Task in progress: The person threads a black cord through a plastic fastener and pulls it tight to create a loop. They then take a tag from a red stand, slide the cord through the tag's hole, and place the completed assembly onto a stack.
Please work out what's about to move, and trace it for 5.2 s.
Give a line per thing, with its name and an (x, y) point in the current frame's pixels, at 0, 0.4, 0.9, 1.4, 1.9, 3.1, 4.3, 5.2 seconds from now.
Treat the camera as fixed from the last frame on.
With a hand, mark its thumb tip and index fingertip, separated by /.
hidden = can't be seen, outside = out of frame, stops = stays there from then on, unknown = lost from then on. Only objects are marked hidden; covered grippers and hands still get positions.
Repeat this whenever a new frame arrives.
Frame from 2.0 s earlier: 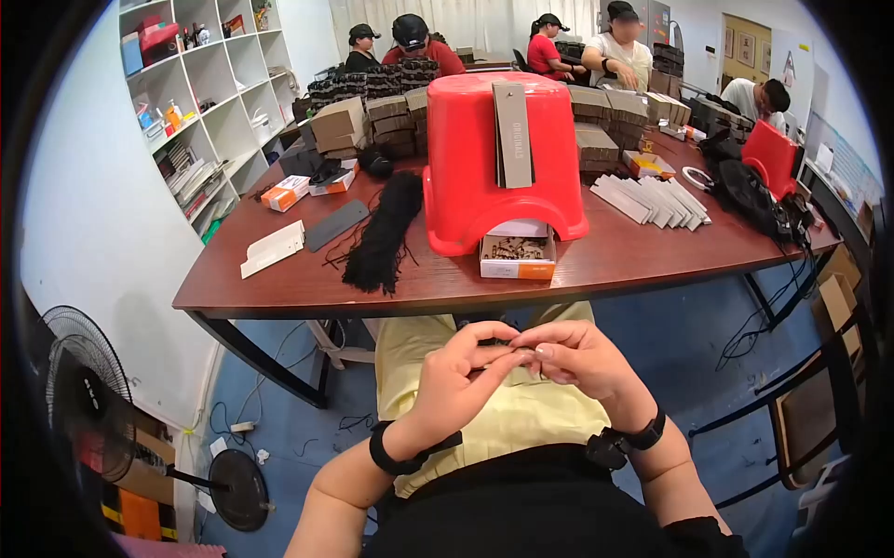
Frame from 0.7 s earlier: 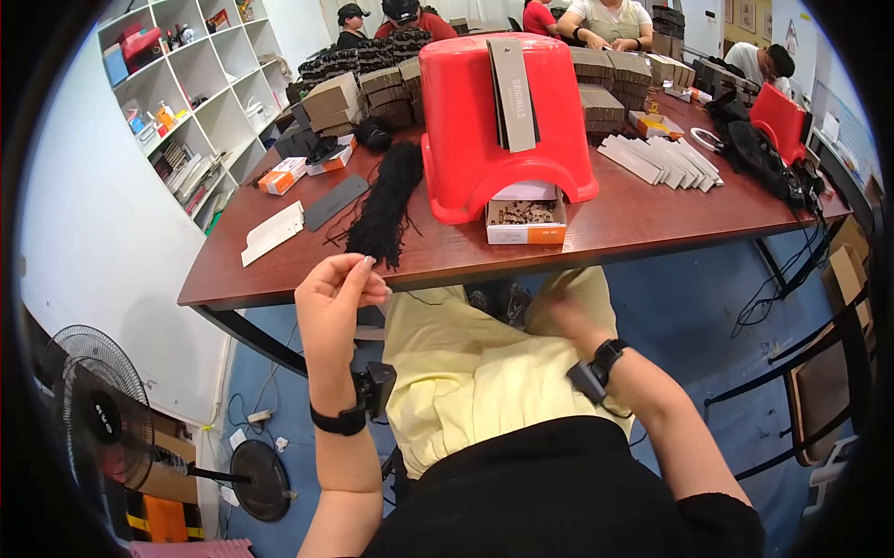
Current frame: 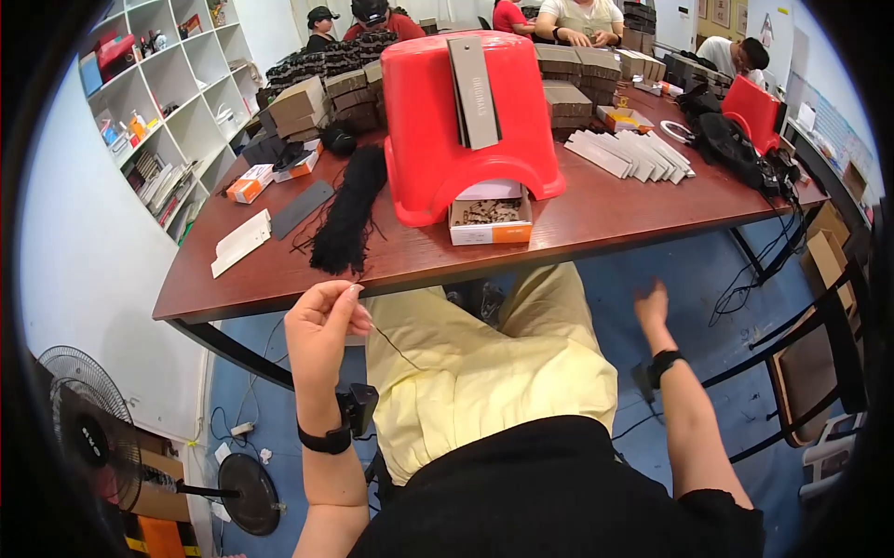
black cord: (391, 345) (429, 280) (450, 275) (476, 261) (498, 280) (497, 266) (503, 298) (499, 350)
small fastener: hidden hidden hidden (492, 189) (494, 193) (491, 212) hidden hidden
left hand: (352, 290)/(356, 289) (427, 237)/(432, 237) (447, 239)/(453, 242) (469, 225)/(472, 228) (480, 222)/(477, 221) (495, 242)/(494, 248) (443, 318)/(451, 313) (497, 346)/(512, 338)
right hand: (637, 289)/(654, 279) (505, 263)/(493, 236) (505, 232)/(492, 219) (501, 192)/(508, 189) (499, 193)/(504, 197) (493, 207)/(498, 212) (570, 241)/(548, 245) (513, 308)/(490, 303)

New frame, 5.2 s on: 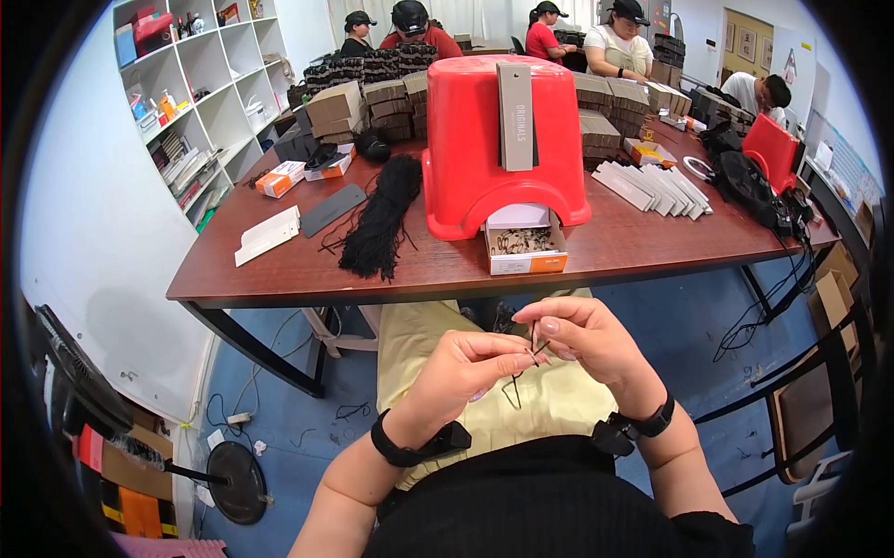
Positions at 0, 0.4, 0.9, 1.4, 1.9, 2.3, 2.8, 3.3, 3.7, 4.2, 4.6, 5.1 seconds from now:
black cord: (525, 363) (531, 337) (530, 334) (521, 349) (532, 367) (528, 355) (515, 352) (533, 353) (528, 343) (528, 351) (520, 359) (519, 356)
left hand: (524, 358)/(538, 352) (513, 343)/(529, 343) (515, 337)/(528, 329) (510, 346)/(512, 321) (531, 357)/(535, 347) (529, 365)/(534, 363) (515, 339)/(518, 335) (516, 349)/(524, 345) (511, 351)/(518, 333) (512, 351)/(515, 334) (497, 352)/(501, 352) (503, 348)/(507, 346)
right hand: (543, 325)/(521, 318) (548, 325)/(533, 322) (552, 317)/(540, 324) (536, 331)/(532, 332) (537, 341)/(527, 347) (539, 318)/(525, 322) (526, 338)/(528, 331) (537, 324)/(520, 326) (539, 337)/(518, 341) (536, 346)/(528, 348) (545, 363)/(542, 366) (533, 375)/(514, 347)

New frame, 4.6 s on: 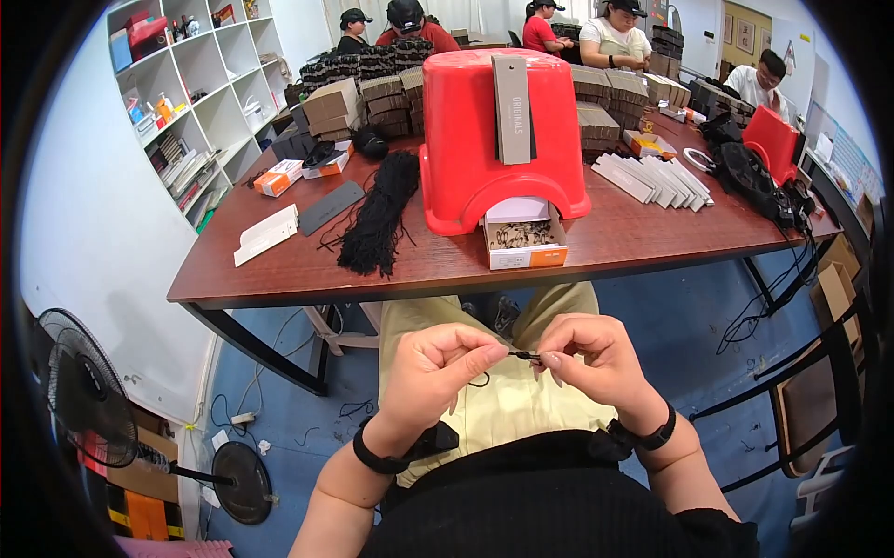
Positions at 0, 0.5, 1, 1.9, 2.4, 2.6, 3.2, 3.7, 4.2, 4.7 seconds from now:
black cord: (520, 356) (519, 353) (519, 352) (512, 373) (521, 371) (524, 365) (532, 374) (530, 369) (570, 180) (551, 154)
left hand: (496, 349)/(500, 348) (502, 344)/(506, 342) (498, 348)/(505, 342) (521, 379)/(531, 357) (520, 376)/(530, 358) (521, 372)/(529, 357) (511, 379)/(516, 378) (524, 358)/(535, 346) (503, 172)/(495, 155) (513, 160)/(506, 151)
right hand: (545, 359)/(542, 363) (533, 372)/(513, 343) (538, 358)/(522, 364) (550, 368)/(543, 379) (556, 363)/(544, 353) (551, 364)/(542, 352) (563, 371)/(562, 372) (583, 341)/(576, 319) (576, 194)/(564, 201) (532, 150)/(540, 148)

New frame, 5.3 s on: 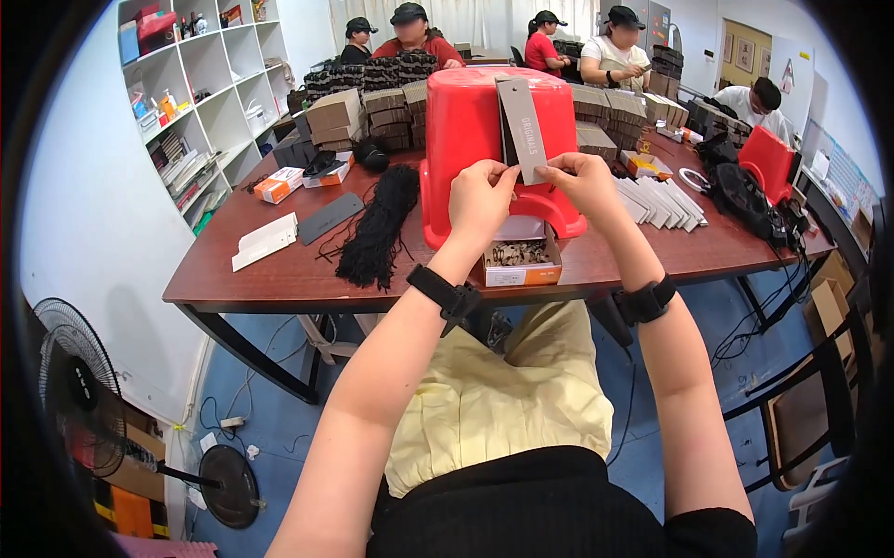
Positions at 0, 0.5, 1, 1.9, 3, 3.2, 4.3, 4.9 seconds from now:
black cord: (569, 194) (585, 211) (586, 211) (546, 193) (563, 163) (562, 163) (560, 160) (544, 98)
left hand: (516, 169)/(512, 176) (501, 157)/(501, 165) (499, 167)/(502, 167) (516, 125)/(508, 132) (513, 121)/(515, 121) (511, 120)/(509, 125) (516, 112)/(511, 139) (514, 112)/(507, 133)
right hand: (542, 171)/(546, 173) (545, 170)/(547, 178) (544, 172)/(545, 179) (536, 170)/(543, 179) (523, 98)/(522, 114) (523, 99)/(524, 117) (525, 101)/(528, 118) (540, 86)/(535, 90)

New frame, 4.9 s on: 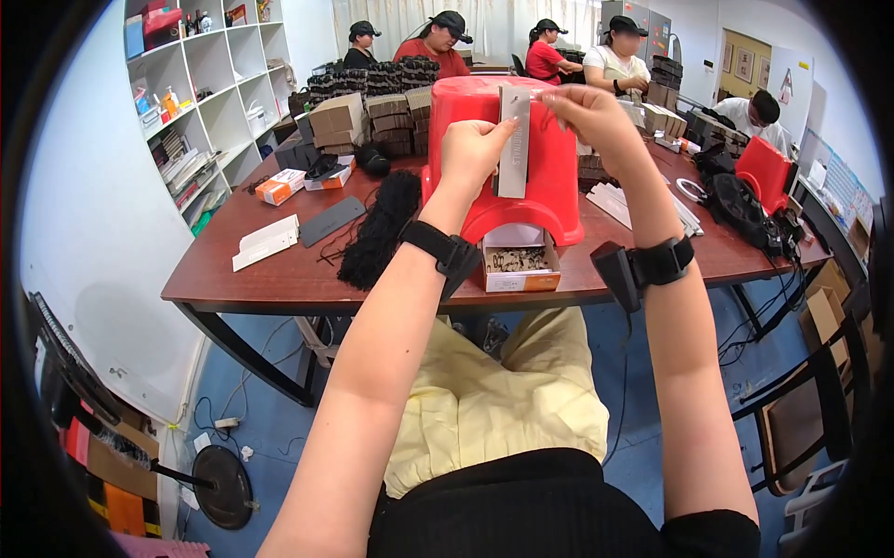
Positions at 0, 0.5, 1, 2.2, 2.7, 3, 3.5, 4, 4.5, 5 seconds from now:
black cord: (548, 109) (530, 106) (548, 140) (570, 235) (556, 275) (553, 295) (522, 251) hidden hidden hidden
gray hang tag with black backing: (514, 142) (522, 144) (508, 159) (498, 299) (467, 335) (472, 344) (533, 315) (620, 166) (646, 206) hidden
left hand: (518, 122)/(511, 142) (521, 128)/(518, 125) (511, 151)/(508, 128) (510, 283)/(514, 259) (480, 325)/(493, 302) (474, 341)/(483, 315) (528, 287)/(529, 275) (468, 299)/(472, 291) (393, 254)/(400, 238) (408, 247)/(408, 245)
right hand: (544, 97)/(539, 101) (544, 111)/(540, 110) (527, 103)/(522, 116) (566, 214)/(572, 203) (601, 246)/(606, 238) (616, 258)/(640, 257) (563, 310)/(554, 315) (628, 186)/(631, 191) (637, 204)/(642, 206) (607, 198)/(608, 197)

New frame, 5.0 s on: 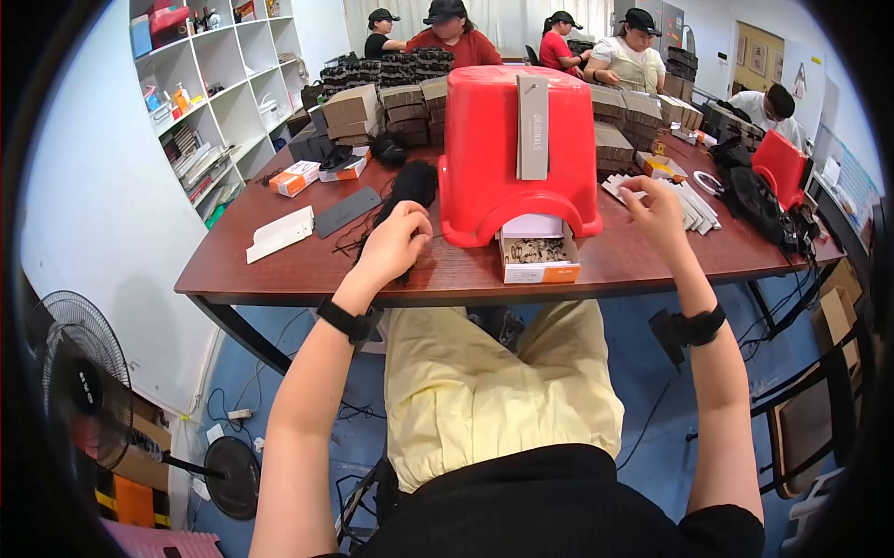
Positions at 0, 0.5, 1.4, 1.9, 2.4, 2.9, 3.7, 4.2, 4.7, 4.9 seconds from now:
black cord: (422, 240) (502, 235) (522, 250) (532, 244) (526, 247) (525, 300) (548, 353) (538, 338) (544, 372) (537, 378)
small fastener: hidden hidden (541, 231) (537, 235) (531, 253) hidden hidden hidden hidden hidden
left hand: (425, 237)/(424, 235) (491, 239)/(495, 228) (518, 249)/(520, 246) (524, 247)/(522, 243) (523, 252)/(525, 251) (498, 352)/(509, 348) (531, 360)/(543, 358) (516, 334)/(524, 324) (518, 335)/(524, 329) (517, 338)/(524, 334)
right hand: (626, 189)/(627, 189) (547, 250)/(542, 243) (551, 230)/(548, 226) (545, 237)/(545, 223) (542, 258)/(542, 234) (546, 273)/(518, 295) (560, 320)/(551, 303) (555, 340)/(548, 324) (562, 328)/(557, 313) (555, 377)/(542, 353)

